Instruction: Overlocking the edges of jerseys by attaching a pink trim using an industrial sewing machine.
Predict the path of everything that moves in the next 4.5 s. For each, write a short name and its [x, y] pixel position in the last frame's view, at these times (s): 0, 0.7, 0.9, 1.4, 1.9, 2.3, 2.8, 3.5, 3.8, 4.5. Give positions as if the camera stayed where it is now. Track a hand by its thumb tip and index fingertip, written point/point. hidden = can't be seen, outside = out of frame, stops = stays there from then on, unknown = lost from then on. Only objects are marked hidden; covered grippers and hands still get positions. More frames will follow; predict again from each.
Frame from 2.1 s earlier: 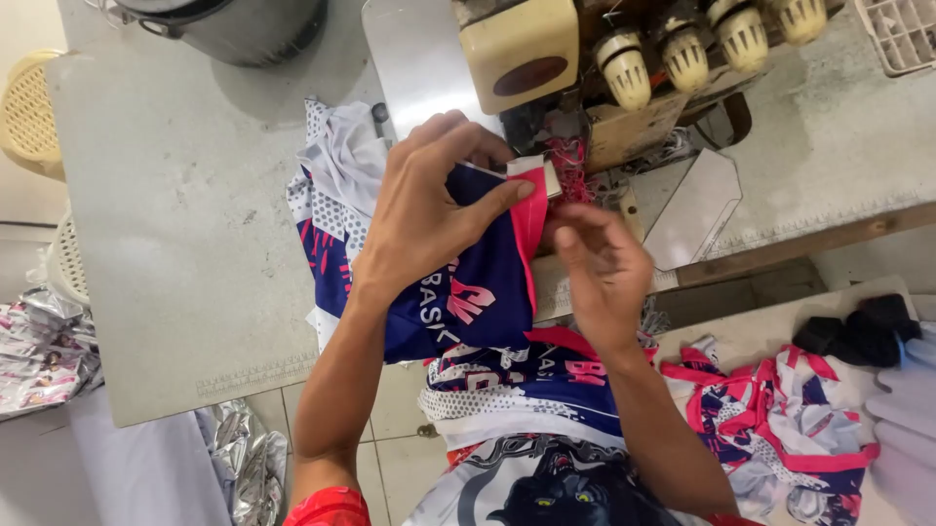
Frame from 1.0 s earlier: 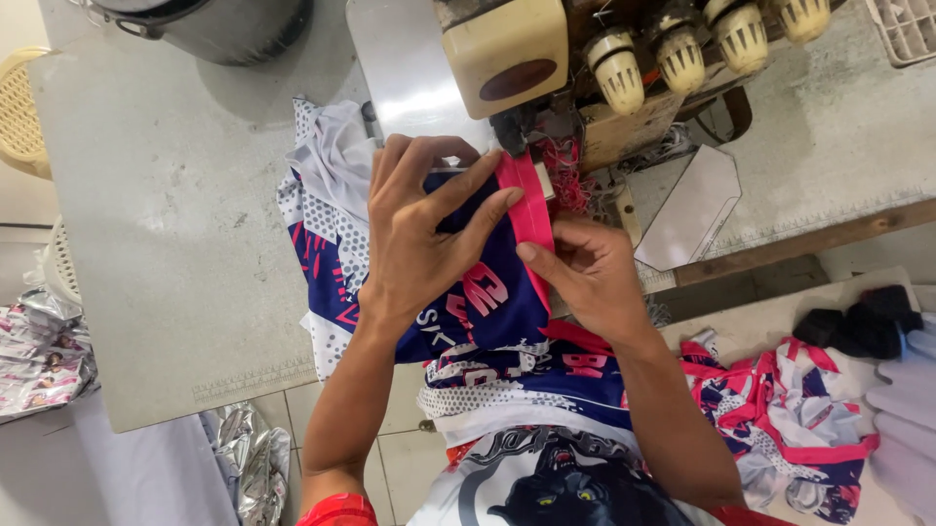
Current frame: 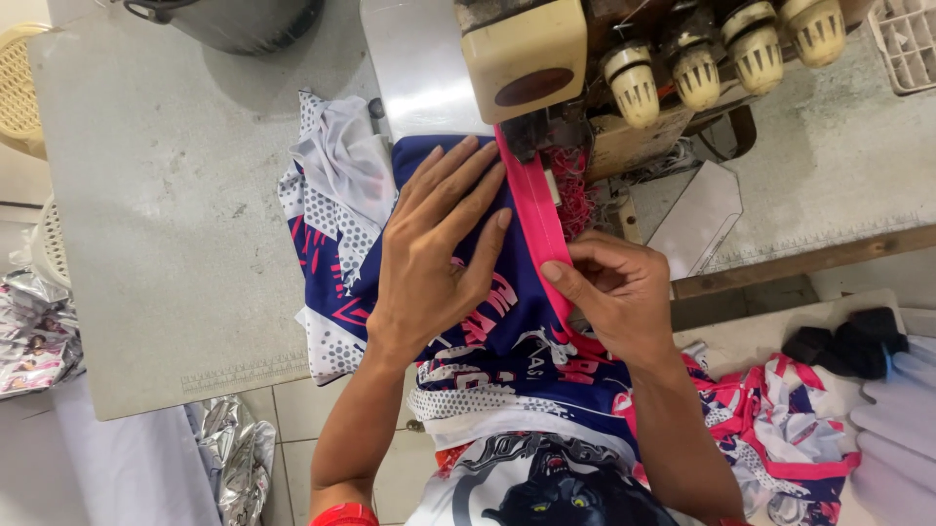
navy and white jersey with pink trim: [468, 285] [449, 248] [450, 231] [438, 214] [388, 244] [387, 248] [389, 228] [422, 207] [416, 199] [415, 191]
left hand: [505, 209]/[512, 166] [478, 117]/[486, 78] [474, 92]/[479, 54] [465, 227]/[370, 145] [288, 160]/[271, 161] [509, 253]/[496, 217] [509, 221]/[494, 175] [477, 110]/[468, 65] [470, 84]/[463, 36] unknown
right hand: [544, 267]/[539, 261] [535, 240]/[533, 235] [537, 235]/[534, 227] [533, 235]/[535, 224] [515, 251]/[539, 291] [553, 302]/[551, 284] [551, 277]/[549, 263] [537, 243]/[536, 232] [537, 240]/[536, 230] [533, 239]/[528, 232]

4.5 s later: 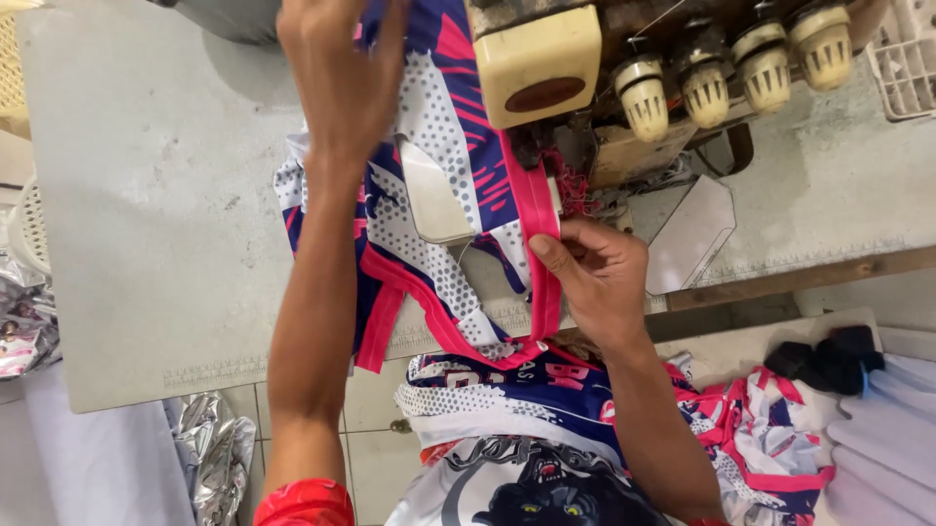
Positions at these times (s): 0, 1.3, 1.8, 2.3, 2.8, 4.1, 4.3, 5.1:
navy and white jersey with pink trim: [417, 190] [401, 200] [403, 210] [394, 194] [309, 257] [337, 286] [346, 272] [335, 280]
right hand: [534, 244]/[530, 236] [544, 296]/[547, 285] [540, 277]/[545, 264] [539, 258]/[541, 244] [537, 245]/[537, 234] [538, 280]/[541, 284] [558, 275]/[560, 255] [545, 254]/[533, 245]

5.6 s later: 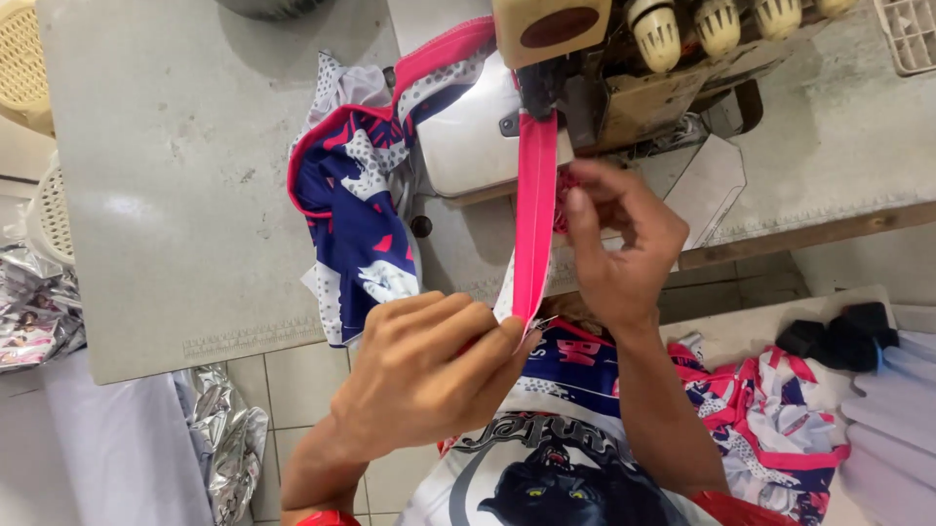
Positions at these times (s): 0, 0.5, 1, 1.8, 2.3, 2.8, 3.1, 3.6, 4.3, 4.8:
navy and white jersey with pink trim: [366, 205] [372, 190] [384, 218] [375, 211] [377, 207] [384, 205] [391, 207] [382, 207] [386, 189] [409, 211]
left hand: [539, 328]/[500, 348] [465, 283]/[447, 298] [554, 323]/[553, 331] [523, 263]/[517, 225] [509, 228]/[499, 202] [501, 254]/[497, 240] [524, 274]/[518, 258] [479, 271]/[484, 254] [504, 258]/[506, 253] [583, 286]/[565, 268]
right hand: [574, 196]/[572, 169] [557, 187]/[547, 163] [550, 272]/[558, 287] [572, 324]/[576, 320] [564, 275]/[565, 273] [552, 214]/[548, 215] [547, 181]/[547, 193] [541, 145]/[546, 173] [493, 224]/[487, 206] [551, 230]/[554, 233]

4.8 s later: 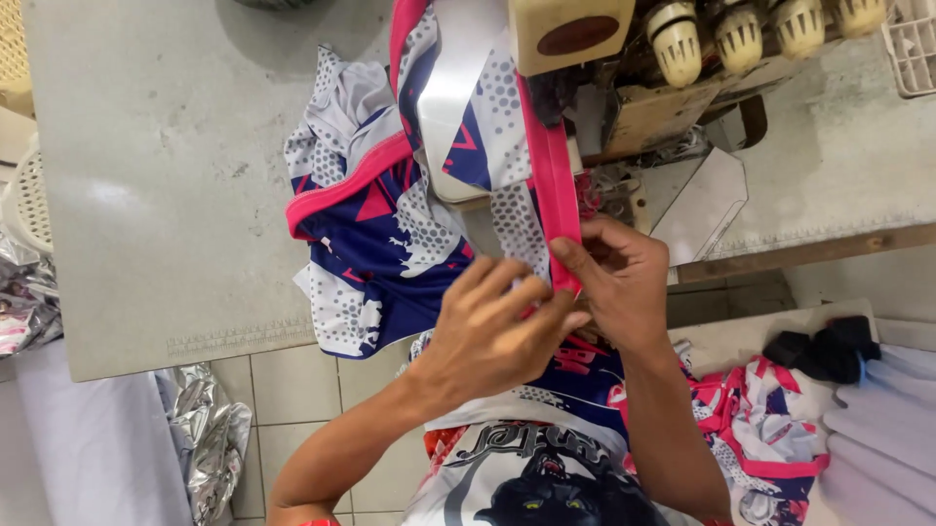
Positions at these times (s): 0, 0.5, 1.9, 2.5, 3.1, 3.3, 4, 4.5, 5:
navy and white jersey with pink trim: [409, 219] [397, 209] [412, 202] [409, 217] [444, 213] [453, 212] [447, 186] [419, 181] [416, 156]
left hand: [587, 304]/[570, 285] [579, 246]/[539, 163] [498, 272]/[479, 262] [541, 226]/[527, 183] [508, 142]/[517, 96] [505, 114]/[515, 67] outside [522, 167]/[516, 105] [505, 100]/[506, 34]
right hand: [555, 243]/[557, 246] [559, 248]/[561, 239] [520, 243]/[519, 243] [579, 300]/[576, 301] [566, 267]/[567, 253] [565, 251]/[569, 234] [558, 215]/[560, 209] [567, 271]/[568, 263] [554, 231]/[555, 226]

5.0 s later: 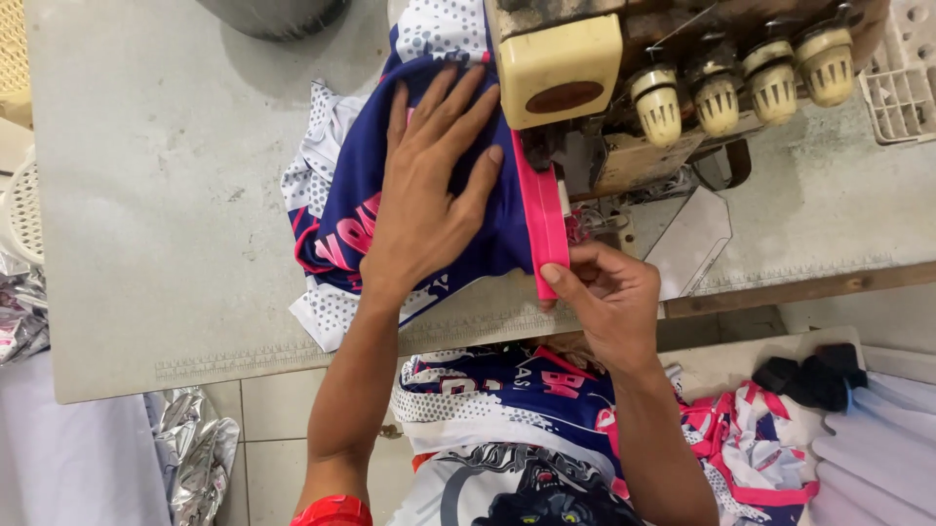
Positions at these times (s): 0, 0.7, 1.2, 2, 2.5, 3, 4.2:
navy and white jersey with pink trim: [409, 197] [411, 175] [403, 176] [373, 281] [434, 297] [430, 297] [547, 450]
left hand: [497, 148]/[499, 85] [477, 66]/[483, 6] [428, 32]/[425, 3] [474, 374]/[474, 373] [389, 342]/[364, 322] [385, 336]/[365, 333] [535, 513]/[529, 444]
right hand: [543, 271]/[544, 265] [542, 210]/[545, 243] [551, 227]/[545, 263] [508, 255]/[481, 273] [599, 206]/[582, 225] [605, 200]/[590, 222] [716, 427]/[721, 406]

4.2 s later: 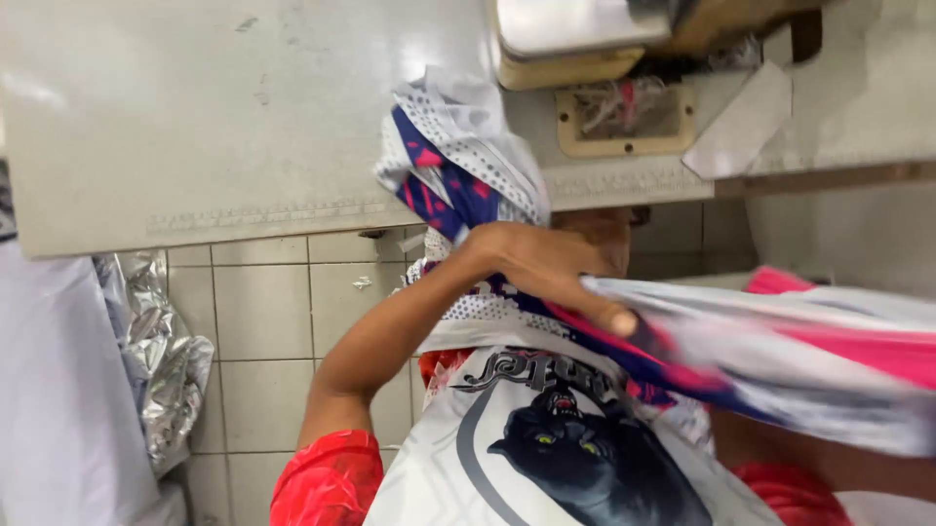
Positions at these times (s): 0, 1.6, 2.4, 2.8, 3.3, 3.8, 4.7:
navy and white jersey with pink trim: [600, 307] [576, 364] stops
navy and white jersey with pink trim: hidden [657, 422] outside outside [778, 316] [457, 330] [526, 138]
left hand: [608, 343]/[581, 301] [643, 347]/[650, 322] [770, 401]/[813, 360] outside [571, 314]/[577, 208] [404, 334]/[419, 335] [689, 68]/[649, 68]
right hand: [766, 294]/[773, 274] [668, 463]/[663, 462] outside [871, 408]/outside [845, 327]/[876, 308] [548, 349]/[551, 326] [686, 113]/[661, 83]

